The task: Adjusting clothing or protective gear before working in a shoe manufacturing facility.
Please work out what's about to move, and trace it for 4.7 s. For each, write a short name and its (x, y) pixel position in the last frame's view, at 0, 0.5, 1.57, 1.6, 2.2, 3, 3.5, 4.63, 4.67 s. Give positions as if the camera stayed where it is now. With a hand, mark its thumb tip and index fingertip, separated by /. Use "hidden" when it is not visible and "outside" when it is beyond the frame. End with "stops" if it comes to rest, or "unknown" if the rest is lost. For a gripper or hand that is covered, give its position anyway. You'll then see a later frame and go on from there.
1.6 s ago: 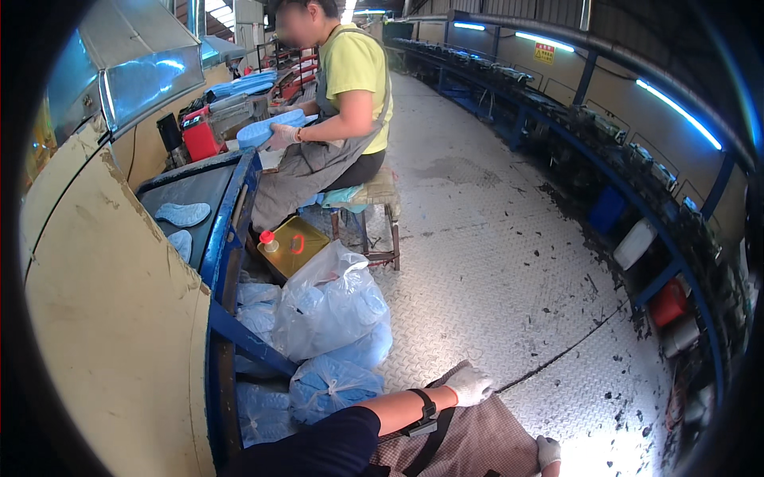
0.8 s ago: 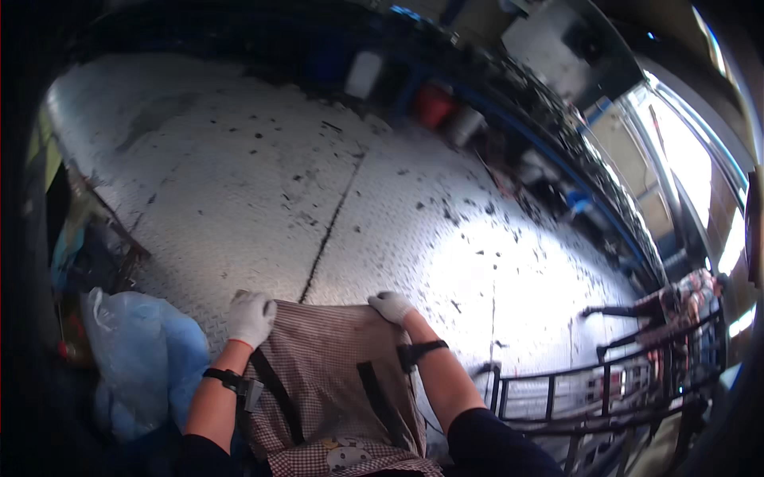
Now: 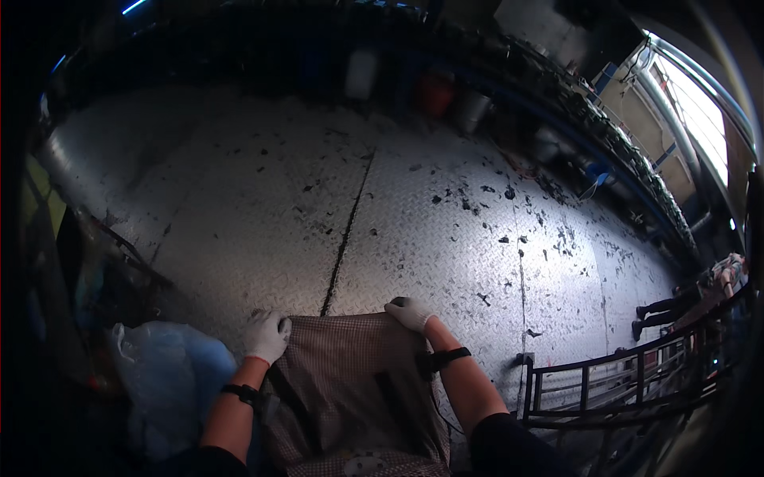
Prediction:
left hand: (284, 323)/(280, 322) (282, 324)/(279, 322) (282, 326)/(280, 321) (283, 326)/(280, 321) (283, 325)/(279, 324) (284, 321)/(281, 322) (285, 323)/(280, 321) (297, 311)/(291, 313) (295, 312)/(289, 314)

